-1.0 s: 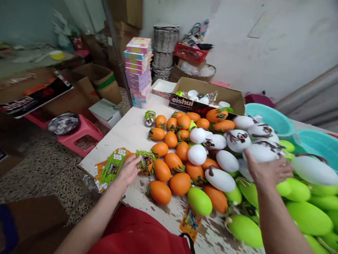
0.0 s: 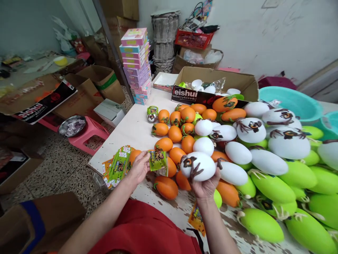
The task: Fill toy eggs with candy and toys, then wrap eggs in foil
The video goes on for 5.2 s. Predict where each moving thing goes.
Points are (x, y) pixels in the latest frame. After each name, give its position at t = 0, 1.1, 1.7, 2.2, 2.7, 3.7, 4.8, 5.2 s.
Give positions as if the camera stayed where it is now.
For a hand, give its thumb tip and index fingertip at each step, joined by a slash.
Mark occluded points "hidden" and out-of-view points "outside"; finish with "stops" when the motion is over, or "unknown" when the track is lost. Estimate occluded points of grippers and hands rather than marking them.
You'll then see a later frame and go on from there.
white toy egg with brown dinosaur decoration: (198, 167) (145, 193) (138, 198) (158, 189) (155, 191) (150, 210) (154, 198) (159, 184)
green printed wrapper sleeve: (158, 162) (122, 176) (124, 178) (136, 181) (149, 178) (151, 191) (154, 192) (159, 179)
left hand: (152, 152)/(150, 153) (128, 166)/(128, 160) (126, 164)/(131, 164) (141, 175)/(147, 171) (158, 165)/(152, 171) (149, 196)/(154, 186) (150, 200)/(157, 190) (155, 186)/(159, 177)
right hand: (214, 164)/(198, 153) (160, 184)/(152, 172) (152, 199)/(144, 174) (164, 181)/(158, 178) (159, 188)/(152, 176) (155, 198)/(151, 185) (157, 204)/(155, 195) (162, 188)/(159, 179)

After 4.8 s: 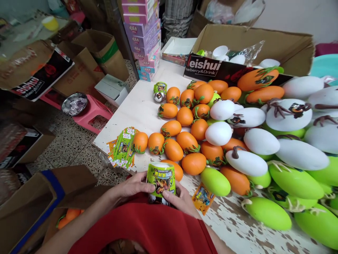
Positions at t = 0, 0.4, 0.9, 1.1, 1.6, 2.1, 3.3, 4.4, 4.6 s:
white toy egg with brown dinosaur decoration: (161, 186) (166, 173) (146, 113) (151, 111) (152, 106) stops
green printed wrapper sleeve: (161, 181) (167, 168) (146, 108) (151, 107) (153, 103) stops
green printed wrapper sleeve: hidden hidden hidden hidden hidden hidden (134, 163) (145, 151) (145, 153)
left hand: (156, 188)/(164, 177) (162, 174)/(166, 163) (151, 110)/(149, 113) (154, 106)/(152, 109) (154, 102)/(151, 106) (119, 139)/(118, 141) (129, 156)/(128, 158) (142, 145)/(141, 143) (142, 145)/(142, 144)
right hand: (164, 193)/(161, 181) (170, 177)/(166, 166) (178, 150)/(174, 146) (188, 159)/(184, 155) (181, 152)/(178, 151) (186, 164)/(183, 163) (140, 161)/(143, 165) (219, 142)/(212, 127) (211, 142)/(218, 122)

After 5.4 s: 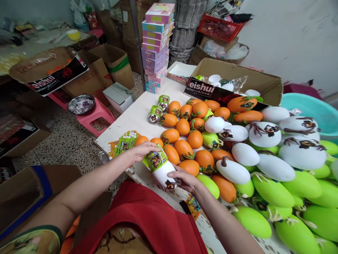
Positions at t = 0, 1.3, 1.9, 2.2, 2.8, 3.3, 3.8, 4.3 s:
white toy egg with brown dinosaur decoration: (165, 174) (154, 188) (158, 185) (156, 184) (140, 119) (144, 114) stops
green printed wrapper sleeve: (155, 159) (158, 170) (158, 180) (157, 180) (140, 115) (144, 112) stops
left hand: (164, 151)/(161, 153) (155, 175)/(159, 169) (153, 185)/(156, 181) (152, 185)/(155, 182) (144, 118)/(141, 121) (143, 109)/(142, 115) (123, 144)/(118, 147) (121, 145)/(119, 146)
right hand: (168, 175)/(161, 164) (165, 177)/(157, 167) (161, 190)/(156, 181) (160, 189)/(156, 181) (164, 158)/(159, 158) (177, 165)/(173, 166) (173, 166)/(170, 167) (167, 167)/(165, 168)

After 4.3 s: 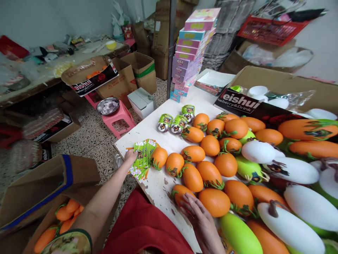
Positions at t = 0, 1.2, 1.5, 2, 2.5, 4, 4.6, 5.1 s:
white toy egg with brown dinosaur decoration: (258, 152) (258, 152) (258, 152) (258, 152) (265, 151) (186, 196) (185, 195) (177, 221)
green printed wrapper sleeve: hidden (188, 179) (197, 181) (195, 163) (186, 156) (181, 181) (182, 180) (179, 201)
left hand: (138, 152)/(136, 153) (186, 170)/(183, 170) (201, 172)/(201, 174) (193, 158)/(192, 156) (183, 149)/(181, 148) (195, 174)/(187, 175) (181, 161)/(177, 152) (179, 214)/(184, 196)
right hand: (190, 197)/(186, 194) (200, 183)/(198, 185) (202, 181)/(198, 179) (234, 168)/(242, 156) (257, 160)/(269, 144) (195, 208)/(181, 179) (193, 204)/(182, 179) (191, 215)/(180, 197)

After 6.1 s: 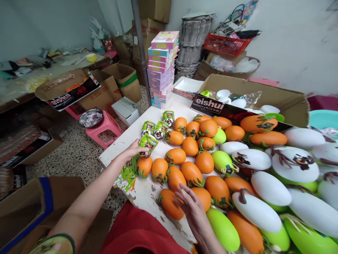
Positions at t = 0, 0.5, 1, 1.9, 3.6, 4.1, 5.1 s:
white toy egg with brown dinosaur decoration: (147, 146) (155, 145) stops
white toy egg with brown dinosaur decoration: (294, 164) (294, 164) (294, 164) (294, 164) (292, 162) (180, 178) (164, 205)
green printed wrapper sleeve: (148, 144) (156, 144) stops
green printed wrapper sleeve: hidden hidden hidden (146, 184) (160, 167) (167, 161) (158, 192)
left hand: (150, 150)/(147, 142) (142, 145)/(141, 143) (124, 164)/(122, 164) (142, 184)/(140, 188) (161, 161)/(160, 159) (170, 167)/(170, 164) (167, 183)/(165, 185)
right hand: (183, 190)/(181, 185) (187, 200)/(184, 197) (181, 198)/(180, 195) (150, 184)/(149, 183) (267, 166)/(297, 154) (193, 181)/(186, 174) (166, 213)/(161, 187)

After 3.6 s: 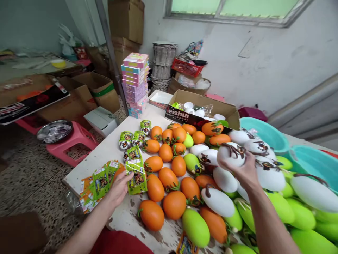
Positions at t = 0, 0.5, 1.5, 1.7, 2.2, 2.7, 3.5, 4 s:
white toy egg with brown dinosaur decoration: (231, 155) (155, 185) (140, 218) (137, 216) (128, 241) (129, 238) (139, 216) (133, 231)
green printed wrapper sleeve: (136, 177) (142, 170) (133, 205) (135, 199) (131, 216) (130, 229) (140, 210) (133, 225)
left hand: (137, 171)/(136, 169) (144, 175)/(146, 172) (142, 193)/(141, 195) (131, 187)/(131, 176) (127, 229)/(136, 210) (122, 242)/(135, 223) (133, 203)/(133, 185) (141, 209)/(138, 210)
right hand: (218, 161)/(234, 150) (166, 185)/(161, 180) (141, 225)/(138, 199) (140, 225)/(137, 200) (138, 231)/(132, 212) (133, 245)/(132, 225) (136, 233)/(138, 208) (135, 247)/(134, 216)

